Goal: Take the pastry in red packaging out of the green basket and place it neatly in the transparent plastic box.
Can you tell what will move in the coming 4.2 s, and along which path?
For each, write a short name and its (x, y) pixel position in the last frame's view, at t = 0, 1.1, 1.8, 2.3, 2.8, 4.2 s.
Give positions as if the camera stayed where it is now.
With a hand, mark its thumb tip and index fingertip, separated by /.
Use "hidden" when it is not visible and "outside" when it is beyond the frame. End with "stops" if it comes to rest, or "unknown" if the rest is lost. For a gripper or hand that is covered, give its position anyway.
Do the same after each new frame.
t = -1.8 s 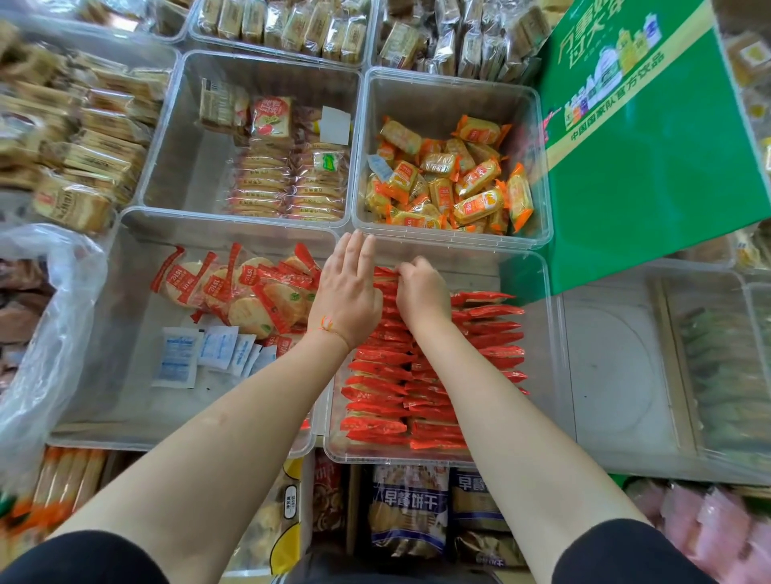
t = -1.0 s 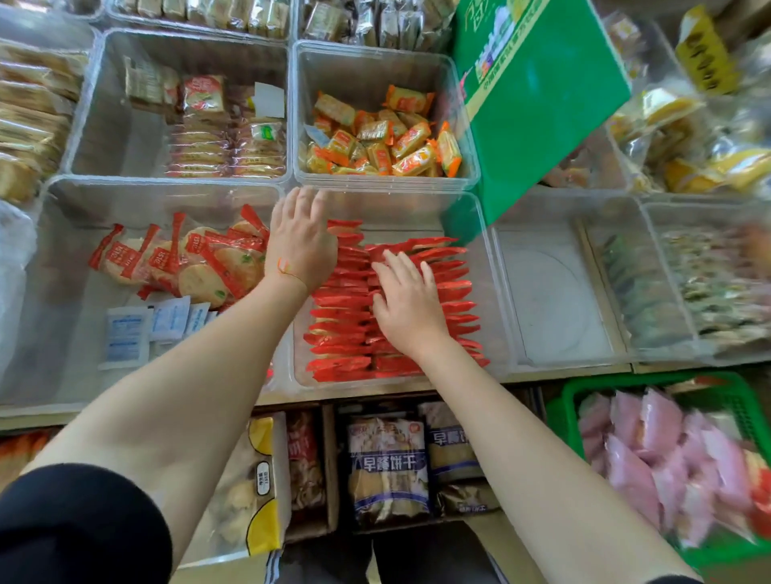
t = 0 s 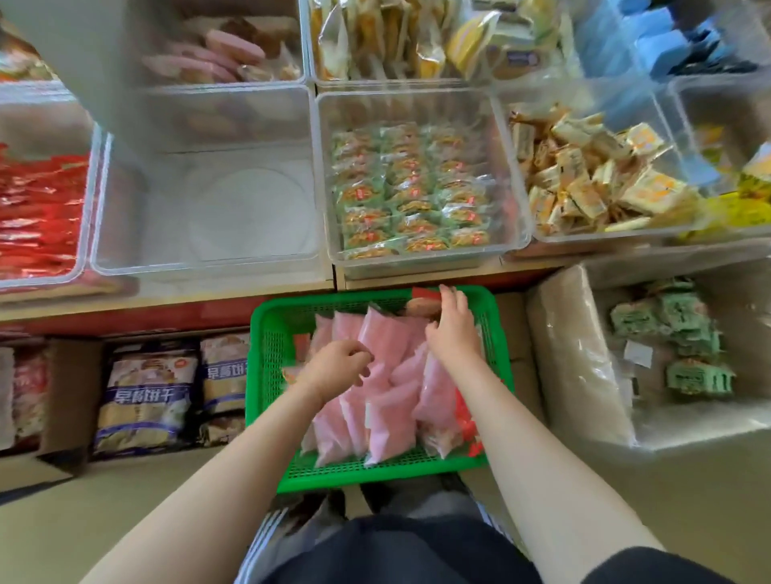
round pastry in red wrapper: (423, 303) (410, 369) (338, 357) outside outside outside
round pastry in red wrapper: hidden (486, 391) (418, 340) (10, 316) outside hidden
left hand: (364, 358)/(373, 363) (412, 367)/(401, 359) (347, 342)/(352, 341) (14, 326)/(53, 327) outside outside
right hand: (439, 322)/(443, 287) (470, 390)/(445, 391) (409, 279)/(386, 294) (129, 241)/(93, 259) outside outside

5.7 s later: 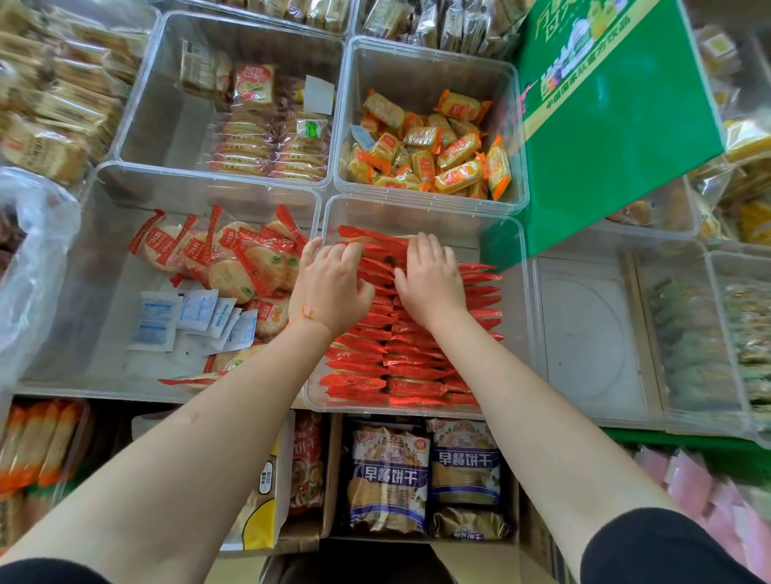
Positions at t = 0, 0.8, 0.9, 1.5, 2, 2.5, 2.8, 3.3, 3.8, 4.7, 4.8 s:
round pastry in red wrapper: (388, 243) (420, 248) stops
round pastry in red wrapper: outside outside outside outside outside outside outside (621, 488) (449, 395) (410, 268) (407, 267)
round pastry in red wrapper: outside outside outside outside outside outside outside (698, 551) (551, 489) (469, 263) (463, 264)
left hand: (359, 280)/(355, 259) (379, 300)/(363, 289) (415, 342)/(402, 335) (678, 563)/(662, 549) outside outside outside (625, 513)/(622, 495) (449, 422)/(443, 405) (416, 286)/(394, 287) (412, 288)/(398, 282)
right hand: (399, 268)/(416, 240) (432, 347)/(423, 344) (450, 367)/(438, 361) (725, 563)/(701, 547) outside outside outside (710, 542)/(710, 480) (564, 518)/(522, 450) (488, 258)/(476, 255) (482, 265)/(469, 263)

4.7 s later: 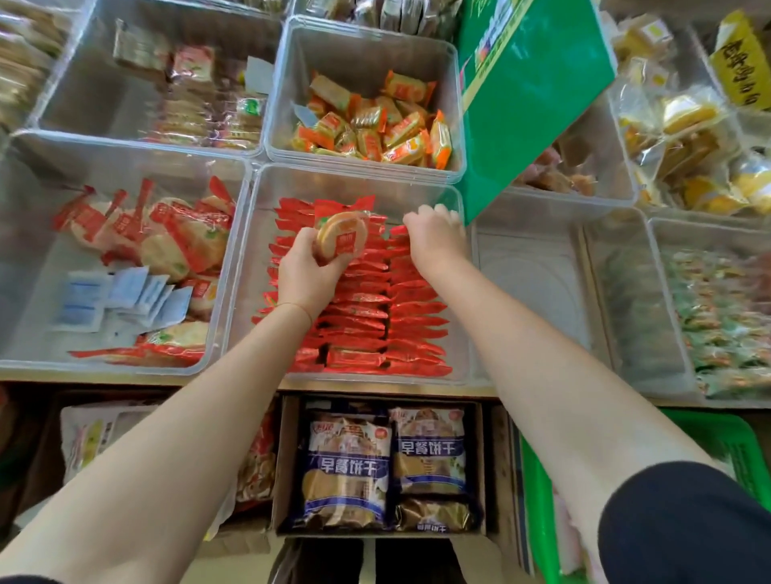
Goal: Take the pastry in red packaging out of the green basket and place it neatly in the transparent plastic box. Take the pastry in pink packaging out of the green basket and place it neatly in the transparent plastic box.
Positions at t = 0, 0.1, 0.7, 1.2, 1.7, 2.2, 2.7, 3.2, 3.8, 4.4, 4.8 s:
round pastry in red wrapper: (343, 235) (341, 234) (371, 242) (415, 206) (400, 215) (410, 215) stops
sandwich pastry in pink wrapper: (680, 498) (680, 498) (680, 498) (680, 498) (680, 498) (680, 498) (680, 498) (671, 504) (659, 513) (615, 489) (694, 494)
sandwich pastry in pink wrapper: (601, 514) (601, 514) (601, 514) (601, 514) (601, 514) (601, 514) (601, 514) (601, 514) (620, 502) (626, 508) (602, 490)
left hand: (350, 253)/(328, 254) (347, 255)/(332, 249) (369, 267)/(366, 252) (377, 286)/(370, 247) (375, 285)/(369, 247) (383, 317)/(372, 273) (419, 323)/(417, 318) (607, 470)/(592, 466) (624, 512)/(583, 458) (632, 530)/(609, 479) (576, 505)/(585, 465)
right hand: (425, 226)/(416, 225) (421, 234)/(411, 235) (379, 230)/(382, 233) (428, 202)/(418, 197) (400, 228)/(403, 209) (386, 244)/(402, 216) (448, 337)/(431, 328) (636, 479)/(626, 483) (686, 533)/(662, 508) (615, 508)/(651, 461) (738, 485)/(693, 475)

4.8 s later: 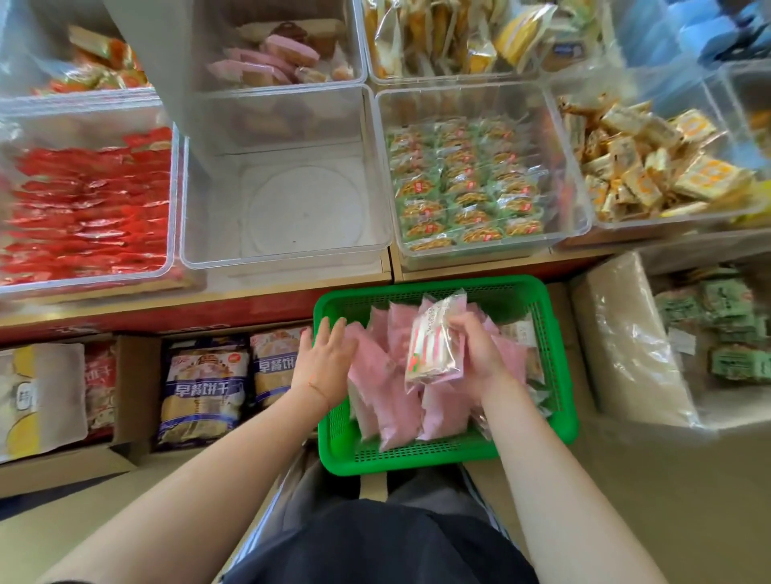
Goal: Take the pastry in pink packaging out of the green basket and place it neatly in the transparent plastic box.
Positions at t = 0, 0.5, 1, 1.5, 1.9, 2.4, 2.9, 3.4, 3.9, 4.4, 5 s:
sandwich pastry in pink wrapper: (436, 341) (447, 344) (462, 324) (416, 322) (340, 302) (337, 173) (314, 223) (309, 234) (312, 230) (315, 244) (313, 247)
sandwich pastry in pink wrapper: (365, 355) (356, 338) (392, 335) (350, 320) (260, 307) (235, 163) (282, 249) (282, 250) (281, 250) (281, 253) (293, 257)
left hand: (336, 371)/(353, 337) (378, 370)/(389, 341) (380, 320)/(375, 325) (346, 283)/(358, 297) (256, 264)/(288, 261) (226, 180)/(230, 162) (286, 244)/(277, 252) (275, 245)/(271, 245) (261, 237)/(269, 238) (266, 248)/(266, 252) (274, 239)/(275, 250)
right hand: (440, 319)/(422, 322) (452, 324)/(427, 331) (459, 308)/(442, 312) (408, 298)/(379, 309) (362, 282)/(334, 288) (342, 175)/(352, 153) (337, 224)/(302, 225) (322, 228)/(321, 243) (334, 220)/(322, 231) (313, 248)/(322, 246) (317, 234)/(318, 256)

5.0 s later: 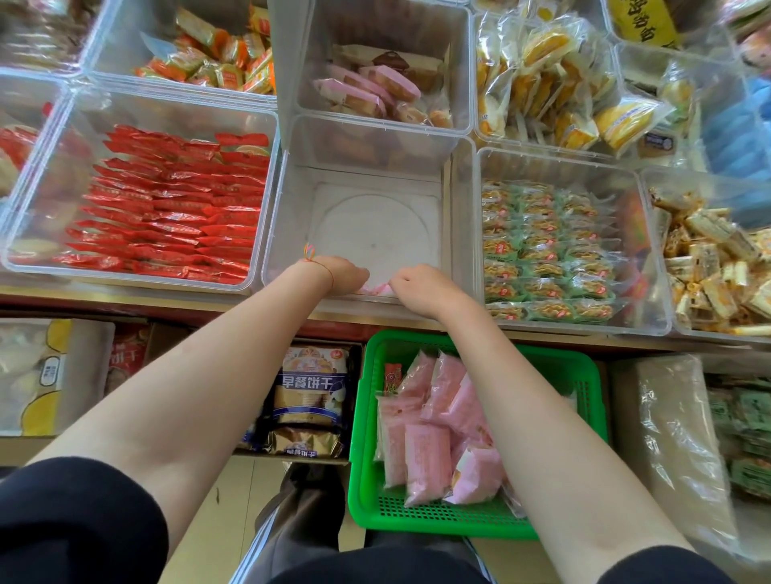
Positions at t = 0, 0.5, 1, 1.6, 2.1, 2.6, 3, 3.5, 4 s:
sandwich pastry in pink wrapper: (388, 289) (408, 293) stops
sandwich pastry in pink wrapper: (359, 290) (347, 261) stops
sandwich pastry in pink wrapper: (465, 407) (476, 393) (485, 381) (517, 415) (462, 402) (393, 389) (378, 385) (335, 405) (331, 223)
sandwich pastry in pink wrapper: (445, 383) (445, 383) (445, 383) (479, 378) (480, 366) (467, 366) (482, 399) (407, 392) (452, 210)
left hand: (350, 272)/(344, 280) (403, 312)/(388, 338) (405, 389)/(401, 403) (454, 378)/(454, 391) (475, 387)/(455, 389) (377, 375)/(374, 371) (363, 396)/(367, 361) (328, 408)/(338, 388) (339, 244)/(330, 232)
right hand: (399, 279)/(393, 301) (445, 293)/(435, 310) (447, 386)/(498, 364) (510, 396)/(504, 399) (471, 379)/(452, 388) (446, 375)/(471, 376) (496, 384)/(474, 391) (398, 382)/(389, 375) (447, 197)/(449, 191)

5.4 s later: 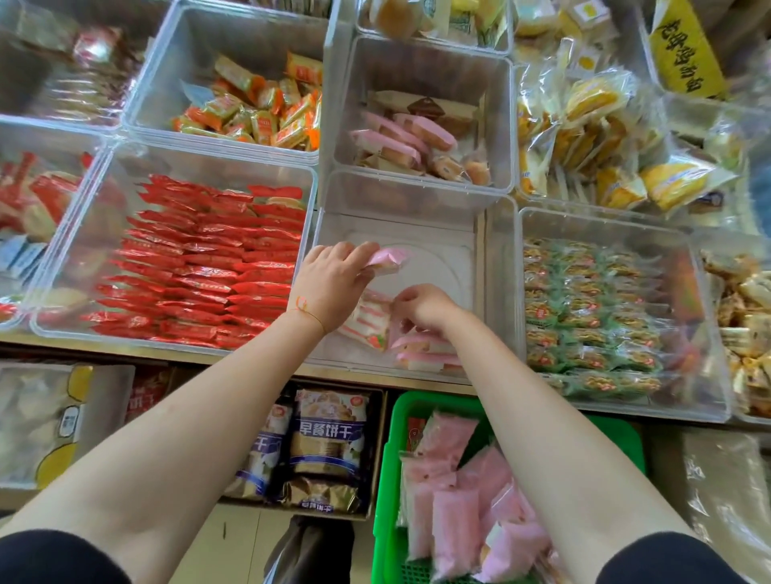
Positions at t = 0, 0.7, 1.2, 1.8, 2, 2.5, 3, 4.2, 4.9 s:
sandwich pastry in pink wrapper: (367, 320) (381, 345) (386, 340) (394, 350) (397, 354) (406, 366) (380, 382) stops
sandwich pastry in pink wrapper: (379, 259) (385, 323) (382, 319) (370, 325) (367, 325) (388, 334) (383, 340) (386, 348) (362, 359)
sandwich pastry in pink wrapper: (419, 342) (423, 345) (444, 298) (415, 336) (410, 333) (420, 318) (415, 347) (414, 346) (457, 370)
left hand: (367, 269)/(369, 248) (379, 338)/(375, 320) (363, 347)/(376, 313) (415, 340)/(404, 322) (408, 333)/(400, 320) (395, 338)/(396, 330) (392, 337)/(387, 329) (380, 362)/(393, 332) (413, 436)/(394, 448)
right hand: (388, 306)/(392, 317) (427, 348)/(413, 327) (458, 311)/(455, 300) (400, 364)/(401, 318) (386, 363)/(401, 318) (415, 329)/(409, 311) (405, 349)/(411, 341) (413, 324)/(413, 322) (446, 415)/(448, 440)

